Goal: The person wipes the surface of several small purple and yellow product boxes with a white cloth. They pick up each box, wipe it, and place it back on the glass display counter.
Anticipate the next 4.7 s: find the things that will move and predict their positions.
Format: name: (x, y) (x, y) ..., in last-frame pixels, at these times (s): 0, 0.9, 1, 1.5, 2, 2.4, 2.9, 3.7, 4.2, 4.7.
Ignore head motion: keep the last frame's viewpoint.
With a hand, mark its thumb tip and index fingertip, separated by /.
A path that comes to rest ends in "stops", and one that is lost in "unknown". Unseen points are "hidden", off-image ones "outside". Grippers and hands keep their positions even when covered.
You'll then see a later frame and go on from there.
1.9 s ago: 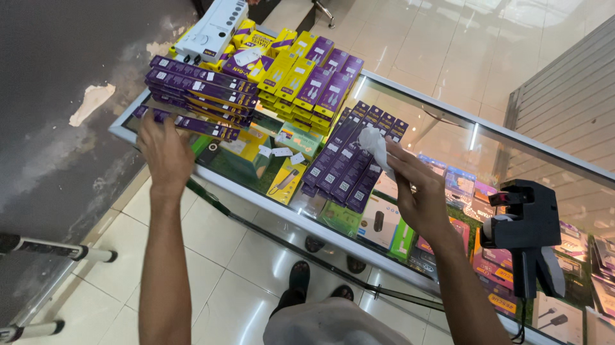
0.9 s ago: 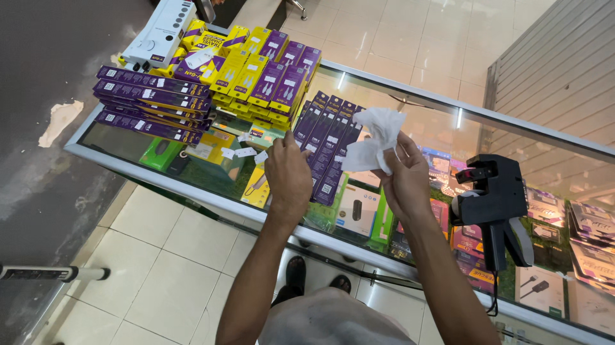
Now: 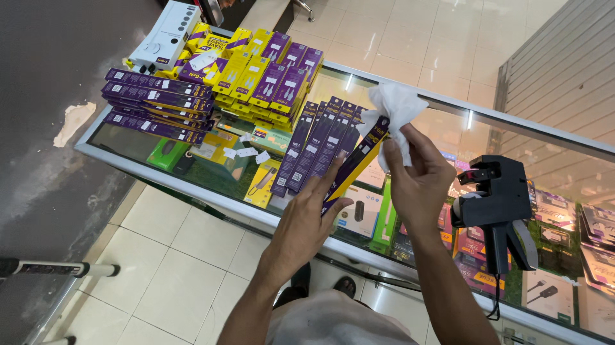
white cloth: (394, 113) (403, 124) (443, 114) (356, 161) (347, 158) (367, 141) (300, 146) (393, 143) (373, 167) (402, 129)
slim purple and yellow box: (353, 166) (356, 164) (357, 163) (363, 156) (353, 155) (217, 179) (154, 126) stops
slim purple and yellow box: (311, 149) (311, 149) (311, 149) (311, 149) (311, 149) (311, 149) (311, 149) (311, 149) (323, 130) (362, 168)
left hand: (354, 195)/(343, 150) (346, 194)/(338, 150) (346, 195)/(337, 151) (335, 194)/(319, 132) (329, 198)/(321, 151) (210, 189)/(210, 166) (142, 131)/(152, 119) (331, 155)/(309, 133) (320, 153)/(307, 135) (358, 201)/(348, 170)
right hand: (390, 142)/(405, 123) (402, 136)/(419, 118) (423, 136)/(442, 118) (359, 188)/(344, 173) (339, 197)/(323, 178) (365, 174)/(351, 153) (318, 172)/(301, 152) (404, 157)/(413, 143) (382, 173)/(382, 158) (409, 144)/(409, 120)

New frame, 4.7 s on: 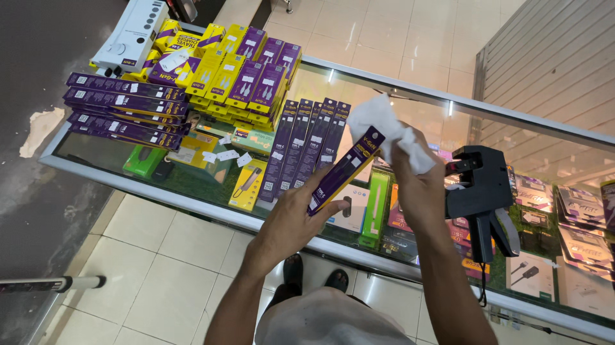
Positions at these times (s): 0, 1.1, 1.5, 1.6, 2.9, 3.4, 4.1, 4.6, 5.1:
white cloth: (386, 127) (423, 116) (325, 150) (325, 145) (224, 172) (300, 156) (390, 143) (402, 143) (381, 135)
slim purple and yellow box: (346, 172) (320, 159) (343, 154) (342, 147) (152, 144) (130, 129) stops
slim purple and yellow box: (315, 144) (315, 144) (315, 144) (315, 144) (315, 144) (315, 144) (315, 144) (325, 125) (343, 166)
left hand: (344, 201)/(334, 169) (317, 189)/(308, 155) (313, 197)/(299, 135) (312, 195)/(294, 128) (152, 157)/(168, 136) (133, 139)/(138, 132) (332, 159)/(297, 135) (328, 146)/(304, 127) (334, 186)/(324, 159)
right hand: (393, 141)/(392, 116) (423, 139)/(422, 124) (352, 182)/(324, 165) (360, 169)/(334, 151) (252, 178)/(234, 162) (314, 168)/(300, 152) (397, 156)/(399, 135) (411, 157)/(412, 135) (390, 155)/(383, 130)

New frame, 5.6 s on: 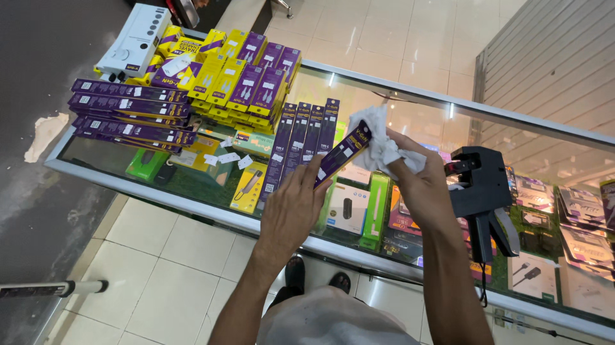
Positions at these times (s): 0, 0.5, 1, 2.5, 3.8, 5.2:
white cloth: (382, 140) (350, 131) (348, 123) (363, 159) (389, 137) (426, 142)
slim purple and yellow box: (337, 159) (340, 158) (342, 150) (152, 159) (130, 130) (130, 130)
slim purple and yellow box: (327, 132) (327, 132) (327, 132) (327, 132) (326, 140) (344, 179)
left hand: (330, 183)/(320, 156) (333, 184)/(308, 139) (337, 179)/(312, 129) (169, 170)/(167, 143) (330, 159)/(314, 134) (328, 203)/(325, 175)
right hand: (386, 155)/(381, 129) (374, 179)/(347, 150) (367, 169)/(345, 140) (376, 184)/(382, 154) (391, 155)/(398, 131) (427, 168)/(424, 141)

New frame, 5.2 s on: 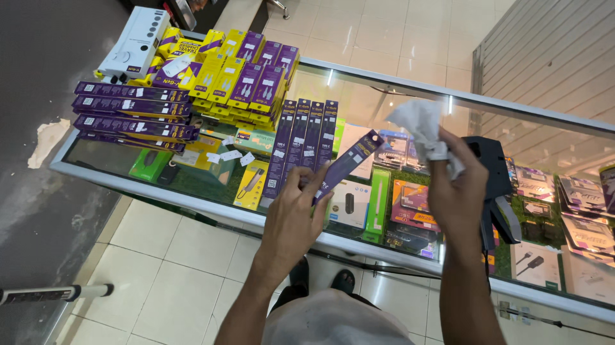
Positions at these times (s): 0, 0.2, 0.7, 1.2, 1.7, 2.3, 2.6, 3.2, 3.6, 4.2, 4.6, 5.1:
white cloth: (425, 129) (332, 153) (337, 150) (385, 146) (350, 170) (315, 142) (331, 136) (388, 140) (409, 145) (399, 133) (396, 127) (417, 132)
slim purple and yellow box: (345, 168) (358, 159) (354, 158) (356, 145) (312, 154) (123, 126) (131, 123) (124, 123) stops
slim purple and yellow box: (326, 142) (326, 142) (326, 142) (326, 142) (326, 142) (326, 142) (326, 142) (326, 142) (359, 140) (368, 127) (355, 136) (366, 143)
left hand: (330, 194)/(326, 166) (339, 191)/(321, 153) (337, 188)/(316, 137) (350, 179)/(337, 149) (314, 181)/(304, 155) (136, 135)/(140, 114) (132, 134)/(138, 115) (355, 171)/(328, 150) (353, 172)/(344, 145) (337, 184)/(339, 156) (334, 184)/(336, 156) (347, 180)/(335, 145)
right hand: (427, 155)/(422, 128) (373, 186)/(347, 163) (369, 177)/(345, 158) (381, 159)/(387, 130) (359, 191)/(361, 161) (333, 164)/(325, 138) (345, 153)/(340, 125) (397, 158)/(398, 131) (416, 162)/(420, 136) (398, 147)/(402, 132) (386, 147)/(401, 125) (410, 151)/(414, 145)

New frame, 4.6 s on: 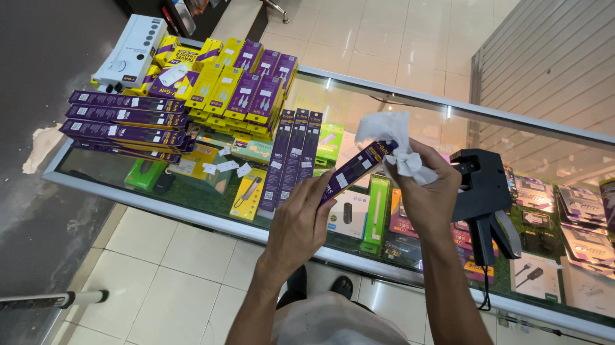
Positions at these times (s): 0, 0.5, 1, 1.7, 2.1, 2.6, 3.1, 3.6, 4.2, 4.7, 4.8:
white cloth: (394, 142) (416, 148) (385, 124) (391, 152) (313, 197) (317, 171) (331, 162) (371, 167) (424, 142) (398, 142) (406, 148)
slim purple and yellow box: (352, 172) (363, 170) (360, 178) (361, 158) (280, 153) (120, 180) (123, 164) stops
slim purple and yellow box: (307, 158) (307, 158) (307, 158) (307, 158) (307, 158) (307, 158) (307, 158) (315, 156) (374, 179) stops
left hand: (332, 199)/(334, 171) (344, 194)/(332, 159) (353, 192)/(338, 153) (348, 197)/(340, 162) (280, 187)/(270, 160) (107, 191)/(123, 171) (141, 181)/(129, 159) (340, 174)/(315, 160) (367, 200)/(361, 177) stops
right hand: (384, 162)/(399, 140) (409, 167)/(412, 161) (388, 179)/(371, 153) (392, 166)/(395, 141) (328, 206)/(322, 185) (329, 188)/(322, 177) (342, 179)/(339, 159) (379, 184)/(380, 165) (424, 165)/(427, 148) (399, 165)/(406, 158) (399, 163)/(408, 155)

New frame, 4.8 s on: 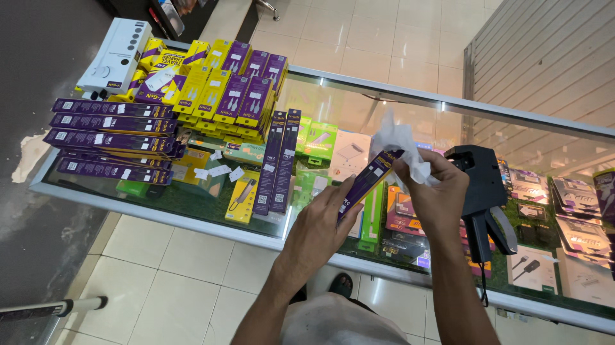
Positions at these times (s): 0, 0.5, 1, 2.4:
white cloth: (402, 146) (419, 143) (367, 151) (327, 165)
slim purple and yellow box: (368, 182) (352, 176) (351, 187) (212, 200)
left hand: (361, 204)/(354, 178) (349, 197)/(331, 162) (349, 209)/(338, 146) (225, 214)/(213, 194)
right hand: (395, 161)/(404, 152) (418, 168)/(422, 152) (386, 184)/(368, 157) (334, 198)/(334, 164)

